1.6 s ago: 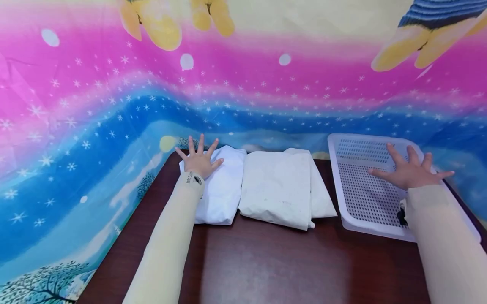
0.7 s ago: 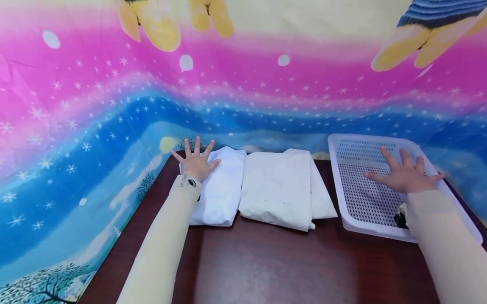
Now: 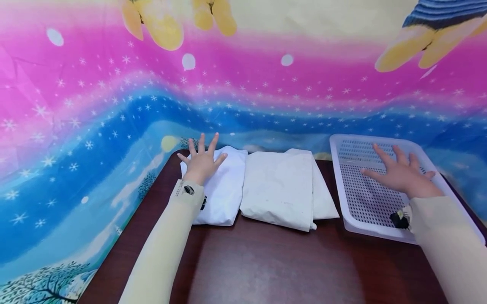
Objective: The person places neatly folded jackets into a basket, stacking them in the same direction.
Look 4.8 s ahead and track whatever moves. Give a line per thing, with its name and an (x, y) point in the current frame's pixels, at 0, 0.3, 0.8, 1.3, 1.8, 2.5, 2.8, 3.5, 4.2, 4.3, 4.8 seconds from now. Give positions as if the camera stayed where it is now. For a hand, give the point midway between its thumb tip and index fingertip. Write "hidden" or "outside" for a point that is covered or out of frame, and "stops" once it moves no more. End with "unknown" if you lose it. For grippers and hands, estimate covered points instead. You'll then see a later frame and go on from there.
left hand: (224, 144) (229, 143) (233, 150) (238, 161) (247, 175) (253, 187) (255, 192) (266, 196) (266, 191) stops
right hand: (374, 156) (370, 150) (366, 152) (355, 175) (325, 193) (315, 204) (315, 204) (310, 201) (312, 193) stops

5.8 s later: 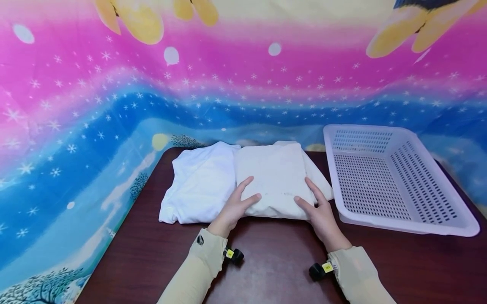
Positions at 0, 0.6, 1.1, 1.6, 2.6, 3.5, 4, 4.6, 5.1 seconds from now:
cream folded jacket: (275, 178) (274, 175) (272, 171) (271, 166) (285, 160) (306, 152) (327, 147) (357, 140) (385, 133)
left hand: (259, 185) (257, 181) (253, 176) (248, 172) (259, 171) (278, 166) (297, 162) (320, 158) (337, 157)
right hand: (304, 186) (305, 185) (302, 182) (302, 180) (320, 174) (345, 170) (368, 167) (403, 166) (433, 168)

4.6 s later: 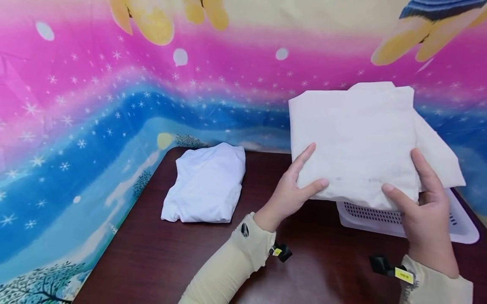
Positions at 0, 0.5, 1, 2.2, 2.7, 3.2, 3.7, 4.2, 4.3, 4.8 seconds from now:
cream folded jacket: (360, 144) (387, 139) (400, 142) (398, 168) (397, 174) (395, 178) (392, 180) (388, 182) stops
left hand: (323, 161) (340, 161) (352, 162) (370, 176) (372, 178) (371, 180) (368, 188) (358, 198) (358, 200) (360, 203)
right hand: (404, 172) (434, 175) (448, 176) (448, 184) (446, 186) (443, 189) (446, 189) (448, 191) (443, 192) (427, 199)

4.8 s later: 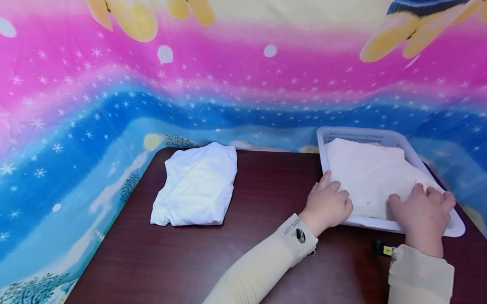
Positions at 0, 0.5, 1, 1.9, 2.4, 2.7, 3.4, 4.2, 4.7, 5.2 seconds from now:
left hand: (351, 200) (350, 199) (344, 199) (310, 191) (291, 182) (277, 173) (241, 162) (201, 165) (188, 175) (185, 181)
right hand: (416, 195) (412, 193) (415, 190) (390, 173) (370, 170) (356, 174) (310, 186) (269, 197) (250, 193) (236, 193)

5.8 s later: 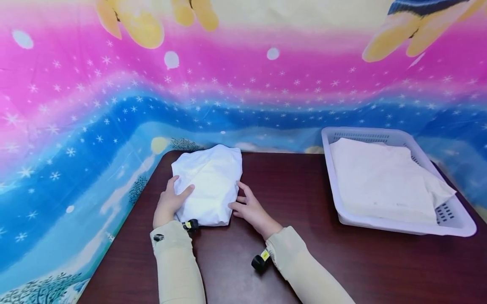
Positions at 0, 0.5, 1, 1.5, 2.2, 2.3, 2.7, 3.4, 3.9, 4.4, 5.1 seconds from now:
bluish-white folded jacket: (207, 186) (208, 186) (208, 185) (210, 185) (215, 185) (216, 185) (222, 183) (231, 179) (237, 176) (242, 172) (252, 169)
left hand: (186, 182) (189, 181) (195, 180) (196, 179) (203, 177) (204, 177) (211, 174) (221, 168) (226, 164) (231, 162) (241, 160)
right hand: (234, 192) (230, 191) (225, 190) (227, 189) (233, 190) (234, 190) (242, 188) (253, 182) (259, 179) (267, 175) (278, 171)

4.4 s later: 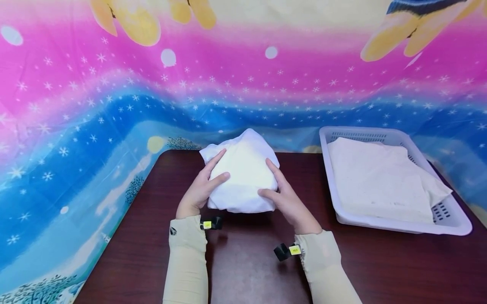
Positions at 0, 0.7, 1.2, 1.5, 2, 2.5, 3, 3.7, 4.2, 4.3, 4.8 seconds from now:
bluish-white folded jacket: (241, 172) (252, 169) (263, 162) (271, 161) (280, 159) (294, 157) (314, 153) (357, 151) (384, 149) (387, 149) (394, 151)
left hand: (229, 161) (239, 160) (248, 158) (256, 157) (267, 158) (280, 158) (300, 153) (342, 155) (369, 158) (371, 157) (379, 155)
right hand: (265, 174) (276, 171) (288, 168) (299, 165) (310, 165) (326, 164) (348, 161) (397, 165) (428, 167) (431, 168) (434, 168)

